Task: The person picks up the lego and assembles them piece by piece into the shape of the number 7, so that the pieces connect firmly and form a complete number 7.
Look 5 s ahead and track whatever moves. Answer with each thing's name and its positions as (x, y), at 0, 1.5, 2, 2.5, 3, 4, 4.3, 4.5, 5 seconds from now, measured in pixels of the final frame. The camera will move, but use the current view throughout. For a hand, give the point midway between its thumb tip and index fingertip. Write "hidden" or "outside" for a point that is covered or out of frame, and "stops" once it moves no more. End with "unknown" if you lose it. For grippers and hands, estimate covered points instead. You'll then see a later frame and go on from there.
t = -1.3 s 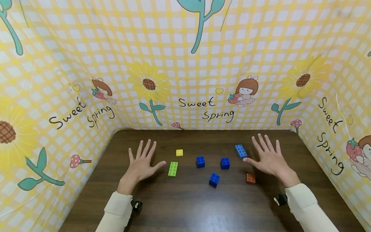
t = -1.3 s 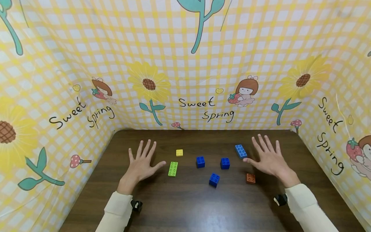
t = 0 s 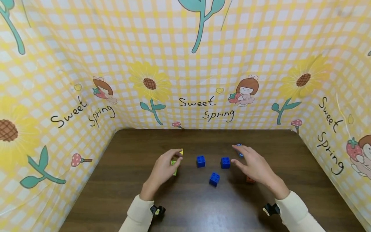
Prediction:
dark blue square brick: (201, 161) (201, 161) (202, 162) (202, 165) (205, 171) (206, 175) stops
dark blue square brick: (214, 179) (214, 179) (214, 177) (215, 171) (214, 162) (208, 169) stops
left hand: (177, 153) (197, 160) (198, 162) (198, 165) (201, 171) (203, 174) stops
right hand: (226, 153) (205, 178) (205, 177) (206, 170) (205, 163) (200, 169) stops

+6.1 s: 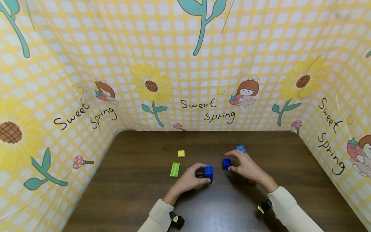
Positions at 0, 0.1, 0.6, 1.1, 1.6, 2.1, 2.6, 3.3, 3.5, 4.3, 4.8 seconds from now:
dark blue square brick: (227, 164) (227, 164) (226, 164) (226, 165) (225, 159) (216, 160) (210, 163) (210, 166) stops
right hand: (220, 160) (220, 160) (217, 163) (217, 164) (214, 159) (206, 159) (200, 163) stops

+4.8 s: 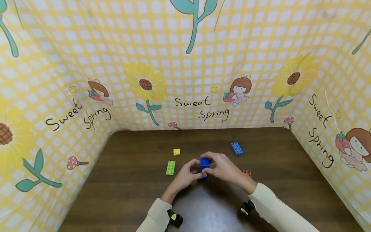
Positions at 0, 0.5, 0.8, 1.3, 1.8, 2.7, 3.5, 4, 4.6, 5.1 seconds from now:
lime green flat brick: (170, 168) (170, 168) (170, 168) (170, 168) (172, 166) (172, 165) (185, 158) (197, 159) (199, 161) (199, 162)
left hand: (199, 169) (199, 169) (195, 169) (171, 161) (170, 164) (167, 165) (183, 158) (194, 160) (197, 163) (197, 164)

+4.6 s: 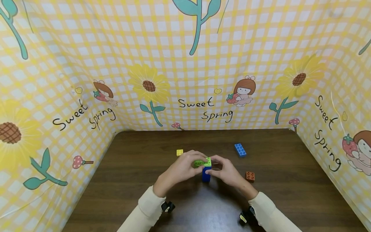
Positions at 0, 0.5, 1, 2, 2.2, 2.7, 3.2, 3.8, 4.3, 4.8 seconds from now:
left hand: (200, 164) (200, 165) (200, 165) (196, 160) (191, 160) (181, 157) (173, 153) stops
right hand: (199, 165) (199, 164) (199, 165) (200, 166) (200, 165) (202, 165) (224, 149) (229, 146) (228, 152) (229, 152)

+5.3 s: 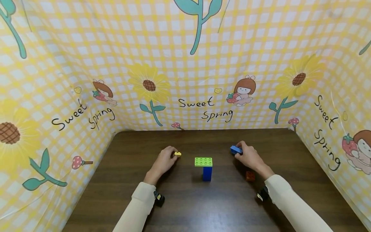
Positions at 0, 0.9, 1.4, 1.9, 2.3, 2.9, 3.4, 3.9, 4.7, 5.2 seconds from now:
small yellow brick: (178, 154) (184, 146) (191, 146) (199, 148) (202, 150) (203, 152) (203, 152) (201, 152) (202, 154) hidden
light blue long brick: (237, 150) (224, 145) (217, 145) (213, 145) (210, 145) (208, 147) (208, 148) (207, 149) (205, 149) (199, 153)
left hand: (173, 154) (179, 144) (186, 144) (192, 146) (195, 148) (196, 147) (196, 149) (194, 150) (191, 147) (195, 148)
right hand: (229, 149) (215, 145) (209, 143) (205, 144) (202, 144) (201, 145) (198, 149) (196, 150) (195, 151) (190, 153)

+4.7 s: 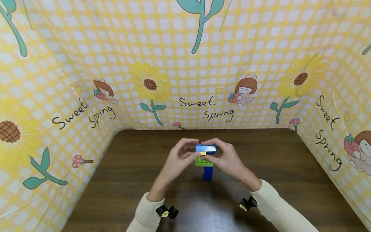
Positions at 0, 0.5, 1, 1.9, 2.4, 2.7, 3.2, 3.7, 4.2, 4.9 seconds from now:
light blue long brick: (206, 149) (200, 152) (190, 151) (196, 158) stops
left hand: (192, 147) (196, 147) (189, 150) (195, 157) (195, 156) (196, 155) (196, 156) (195, 156) (194, 159) (193, 158)
right hand: (196, 151) (191, 152) (198, 155) (199, 162) (199, 162) (199, 162) (199, 162) (199, 162) (206, 160) (238, 171)

